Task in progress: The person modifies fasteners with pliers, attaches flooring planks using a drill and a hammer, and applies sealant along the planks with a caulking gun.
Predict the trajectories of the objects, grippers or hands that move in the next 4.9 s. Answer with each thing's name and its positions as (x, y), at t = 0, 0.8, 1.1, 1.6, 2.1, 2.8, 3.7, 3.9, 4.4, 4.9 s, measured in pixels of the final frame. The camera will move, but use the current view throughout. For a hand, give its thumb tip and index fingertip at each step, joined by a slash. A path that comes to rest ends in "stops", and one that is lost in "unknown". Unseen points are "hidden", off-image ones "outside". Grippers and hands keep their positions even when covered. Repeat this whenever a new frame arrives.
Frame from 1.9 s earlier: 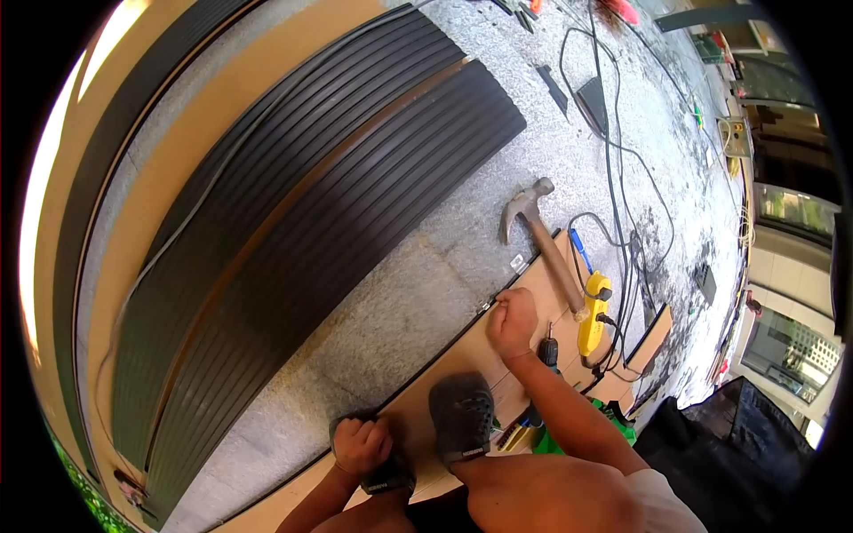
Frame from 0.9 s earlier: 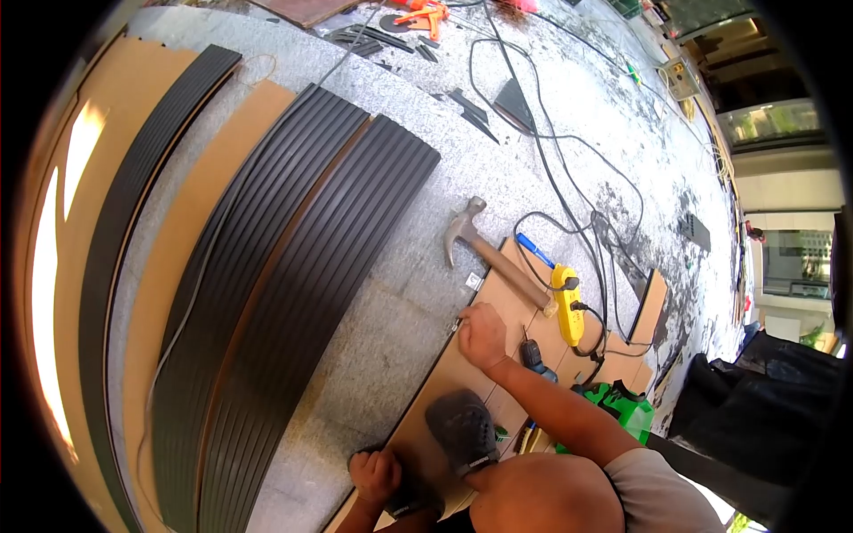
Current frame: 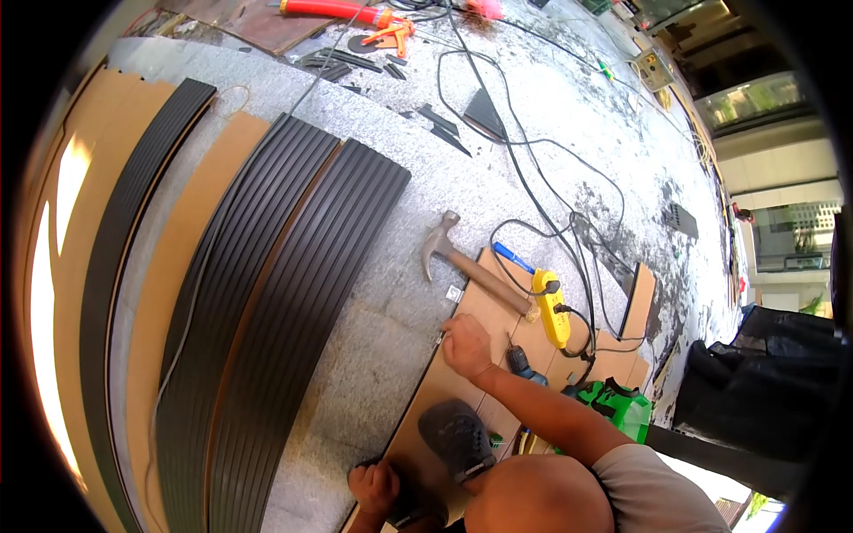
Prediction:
right hand: (452, 335)/(447, 328) (450, 336)/(447, 330) (449, 335)/(447, 329) (449, 332)/(447, 329) (449, 332)/(447, 329) (423, 351)/(423, 345) (378, 422)/(380, 417) (393, 411)/(396, 405) (530, 337)/(535, 335) (531, 333)/(536, 331)

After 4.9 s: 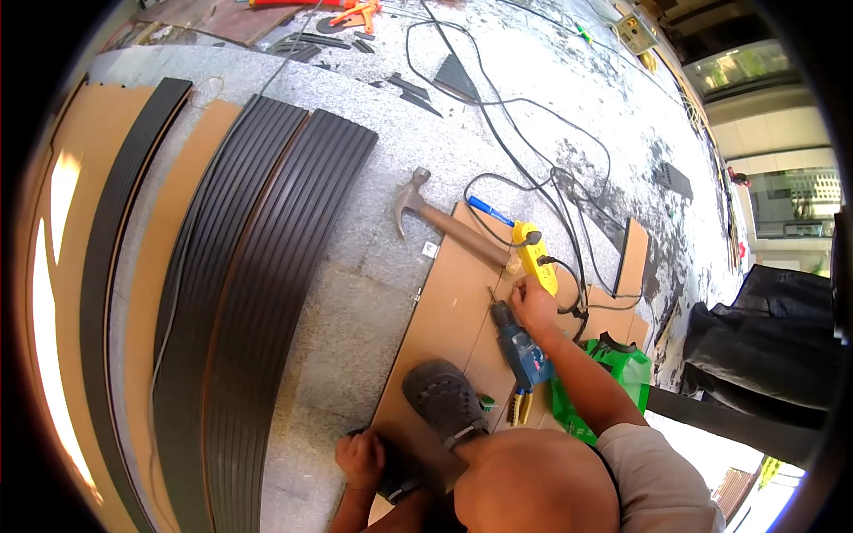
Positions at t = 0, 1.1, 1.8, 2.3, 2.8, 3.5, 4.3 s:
blue electric drill: (521, 352) (524, 350) (472, 344) (459, 322) (470, 311) (447, 314) (449, 315)
left hand: (373, 437)/(372, 434) (391, 430)/(390, 422) (444, 304)/(457, 315) (428, 289)/(447, 304) (436, 278)/(453, 294) (414, 291)/(437, 294) (416, 286)/(443, 293)
right hand: (515, 288)/(520, 285) (542, 379)/(546, 343) (520, 389)/(503, 328) (500, 362)/(484, 305) (506, 350)/(495, 312) (486, 345)/(456, 288) (488, 352)/(463, 293)

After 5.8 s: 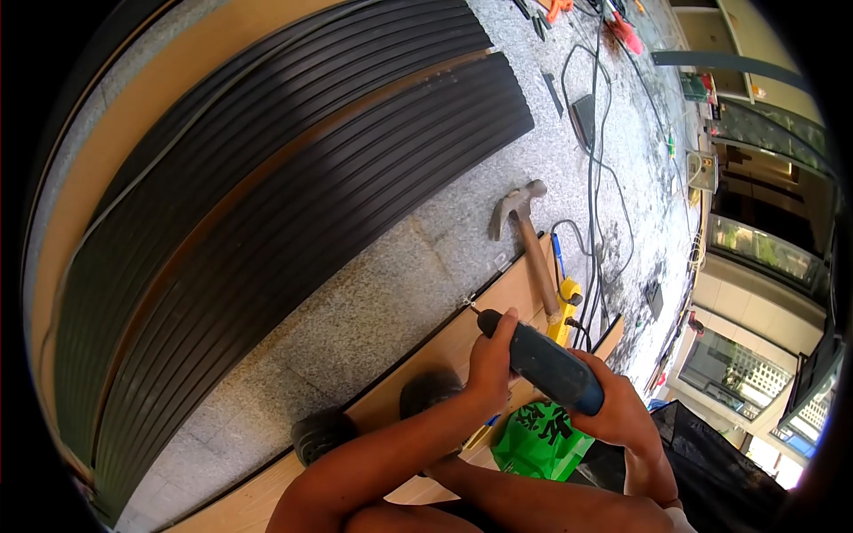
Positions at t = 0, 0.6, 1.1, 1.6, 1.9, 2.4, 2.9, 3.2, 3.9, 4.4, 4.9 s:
blue electric drill: (549, 366) (551, 368) (553, 359) (560, 362) (568, 370) (583, 369) (579, 391) (590, 392) (554, 385) (549, 384) (546, 386)
small silver screw: hidden hidden hidden hidden hidden hidden hidden hidden (469, 374) (452, 378) (475, 397)
left hand: (509, 311)/(519, 328) (513, 310)/(523, 329) (509, 304)/(527, 321) (513, 307)/(532, 326) (520, 312)/(536, 336) (470, 317)/(477, 307) (488, 332)/(476, 330) (497, 366)/(488, 363) (476, 384)/(465, 379) (452, 385)/(446, 385) (473, 407)/(468, 399)
right hand: (573, 416)/(572, 353) (574, 415)/(574, 354) (580, 409)/(575, 342) (585, 413)/(582, 346) (590, 423)/(592, 356) (585, 420)/(611, 375) (564, 426)/(601, 407) (568, 420)/(603, 408) (531, 410)/(568, 400) (524, 409)/(562, 398) (487, 393)/(475, 389)

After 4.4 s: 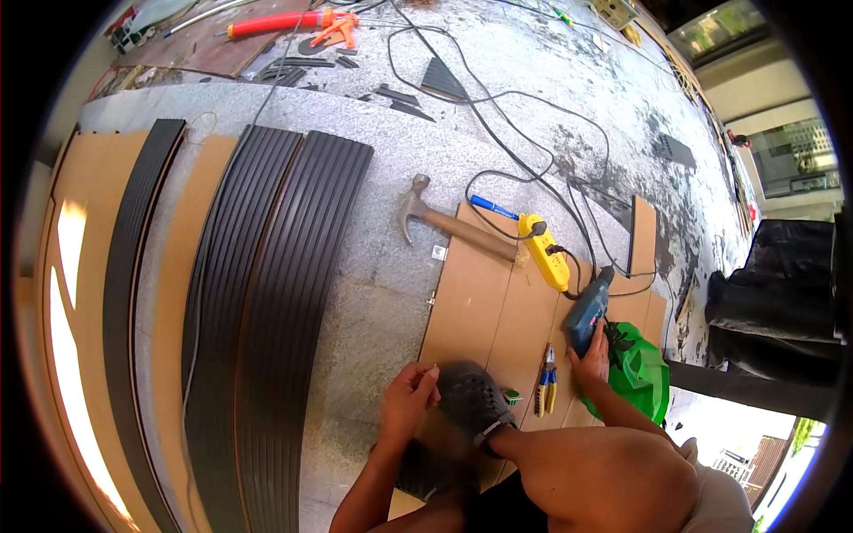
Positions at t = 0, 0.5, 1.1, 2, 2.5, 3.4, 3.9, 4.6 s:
claw hammer with wooden handle: (456, 227) (456, 227) (456, 227) (447, 230) (417, 288) (390, 278) (387, 266) (531, 290)
small metal fastener clip: (431, 301) (431, 301) (431, 301) (431, 301) (431, 301) (431, 301) (424, 293) (409, 288)
small silver screw: (435, 368) (476, 371) hidden hidden hidden hidden hidden hidden
left hand: (435, 373)/(436, 375) (470, 382)/(469, 377) (410, 422)/(406, 420) (409, 430)/(403, 420) (373, 364)/(365, 344) (396, 334)/(377, 324) (371, 316)/(354, 302) (414, 292)/(409, 290)
right hand: (573, 351)/(603, 319) (485, 363)/(482, 364) (510, 193)/(511, 199) (459, 258)/(461, 246) (451, 277)/(434, 266) (385, 239)/(380, 238) (407, 224)/(401, 221) (548, 331)/(552, 314)

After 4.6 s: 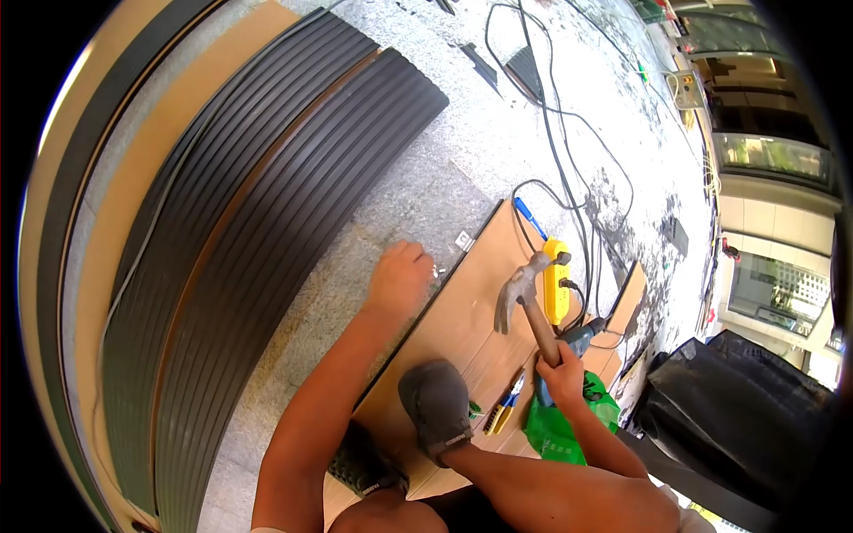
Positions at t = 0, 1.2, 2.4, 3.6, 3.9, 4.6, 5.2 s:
claw hammer with wooden handle: (536, 314) (506, 327) hidden hidden hidden (509, 334) (509, 334)
left hand: (428, 274)/(425, 270) (332, 479)/(327, 472) (393, 517)/(391, 519) outside outside (214, 512)/(222, 502) (217, 516)/(224, 507)
right hand: (540, 361)/(547, 346) (522, 363)/(532, 345) (344, 327)/(338, 309) outside unknown

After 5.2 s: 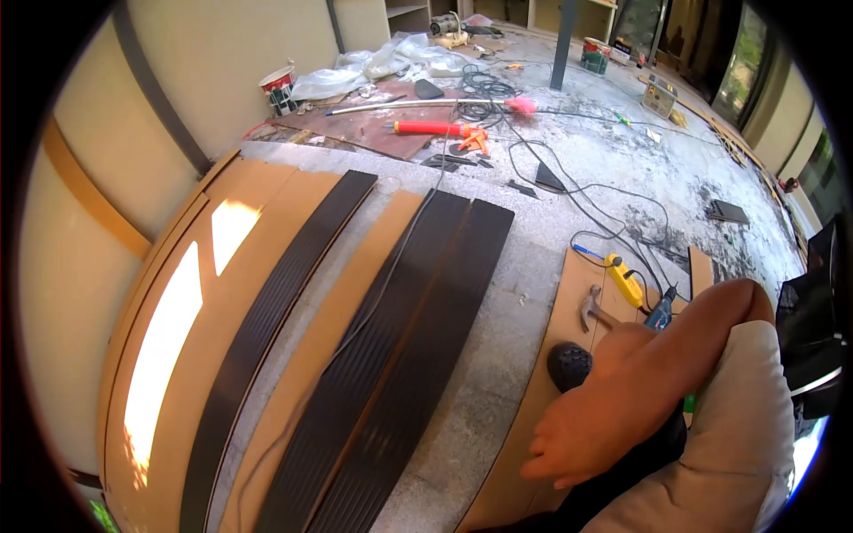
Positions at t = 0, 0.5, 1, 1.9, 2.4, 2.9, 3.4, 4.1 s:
red and orange caulking gun: (441, 129) (441, 129) (441, 129) (441, 129) (441, 129) (447, 128) (444, 127) (499, 107)
left hand: (394, 504)/(403, 502) outside unknown
right hand: (560, 482)/(549, 463) (592, 238)/(592, 236) unknown

